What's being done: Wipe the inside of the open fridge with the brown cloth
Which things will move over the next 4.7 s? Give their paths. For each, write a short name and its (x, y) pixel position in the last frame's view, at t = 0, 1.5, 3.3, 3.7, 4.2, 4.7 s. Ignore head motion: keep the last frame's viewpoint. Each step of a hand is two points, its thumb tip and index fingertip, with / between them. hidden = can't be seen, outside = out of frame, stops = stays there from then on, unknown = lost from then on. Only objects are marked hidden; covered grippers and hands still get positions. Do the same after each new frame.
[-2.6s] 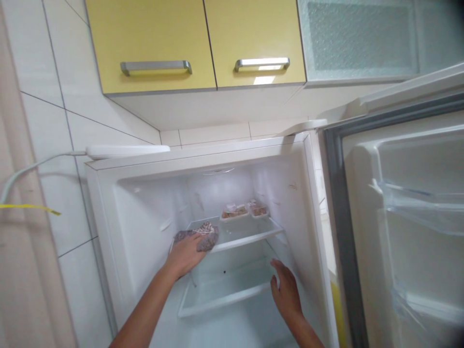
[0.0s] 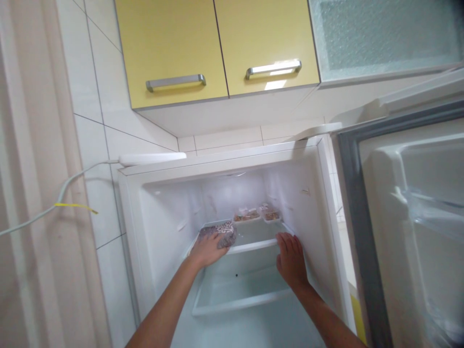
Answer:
brown patterned cloth: (218, 234) (214, 231) (217, 224) (216, 235) (267, 229) (271, 229)
left hand: (229, 247)/(225, 233) (221, 245)/(220, 237) (225, 232)/(224, 226) (223, 246)/(221, 235) (285, 247)/(280, 231) (288, 249)/(284, 230)
right hand: (283, 252)/(276, 237) (282, 251)/(276, 237) (282, 250)/(277, 237) (284, 253)/(277, 238) (287, 255)/(284, 233) (285, 247)/(288, 227)

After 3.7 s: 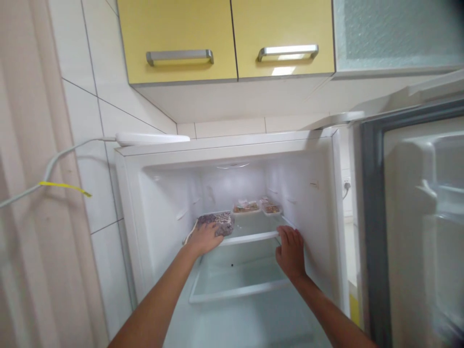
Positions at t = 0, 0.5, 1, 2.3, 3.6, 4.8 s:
brown patterned cloth: (215, 225) (268, 222) (272, 221) (208, 233) (200, 203) (174, 218)
left hand: (222, 237)/(220, 226) (286, 240)/(281, 224) (289, 241)/(285, 223) (213, 240)/(218, 243) (216, 216)/(213, 212) (182, 243)/(188, 226)
right hand: (283, 245)/(277, 230) (287, 247)/(285, 226) (285, 240)/(290, 220) (286, 242)/(276, 230) stops

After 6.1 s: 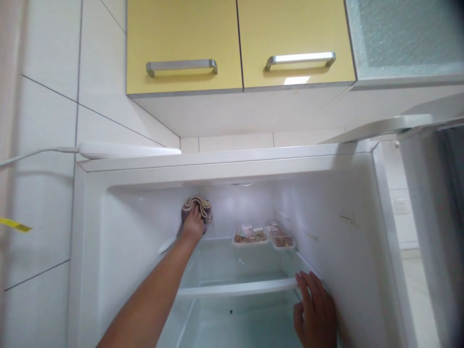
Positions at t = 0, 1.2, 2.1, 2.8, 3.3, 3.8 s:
brown patterned cloth: (196, 212) (142, 222) (184, 215) (201, 206) (206, 227) hidden
left hand: (202, 227)/(203, 224) (146, 256)/(163, 224) (192, 229)/(192, 218) (210, 218)/(210, 206) (226, 216)/(219, 214) unknown

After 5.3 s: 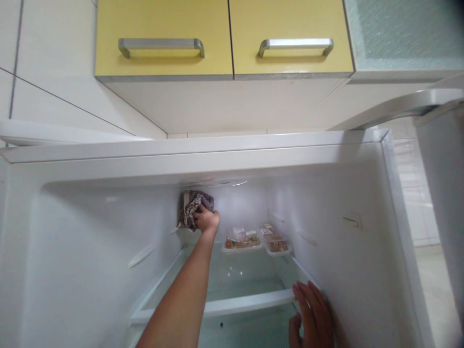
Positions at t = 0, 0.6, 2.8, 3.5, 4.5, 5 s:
brown patterned cloth: (196, 209) (258, 200) (202, 204) (256, 210) (203, 240) (213, 240)
left hand: (213, 212)/(202, 207) (267, 213)/(267, 211) (233, 201)/(228, 189) (251, 223)/(256, 225) (218, 235)/(216, 237) unknown

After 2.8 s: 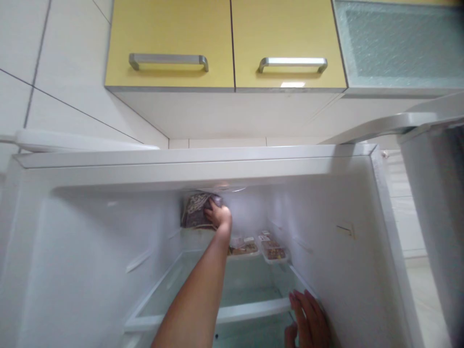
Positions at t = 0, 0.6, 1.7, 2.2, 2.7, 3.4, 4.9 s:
brown patterned cloth: (201, 210) (255, 217) (201, 246) (211, 246) (226, 247) (319, 236) (280, 228)
left hand: (232, 207)/(227, 195) (250, 230)/(254, 232) (217, 241)/(214, 243) unknown
right hand: (298, 322)/(291, 298) (297, 322)/(290, 299) (297, 328)/(291, 298) (301, 334)/(291, 300) (284, 342)/(268, 302) (295, 267)/(286, 233) (260, 225)/(261, 221)

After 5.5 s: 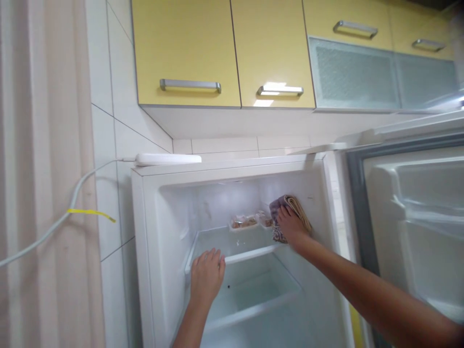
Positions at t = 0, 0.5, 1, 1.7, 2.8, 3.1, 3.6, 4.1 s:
brown patterned cloth: (289, 217) (287, 206) (270, 196) (276, 196) (278, 192) (267, 192) (265, 197) hidden
right hand: (282, 222)/(277, 216) (280, 208)/(276, 200) (257, 199)/(256, 192) (273, 196)/(269, 187) (269, 193)/(266, 189) (262, 191)/(259, 188) (252, 198)/(254, 196) unknown

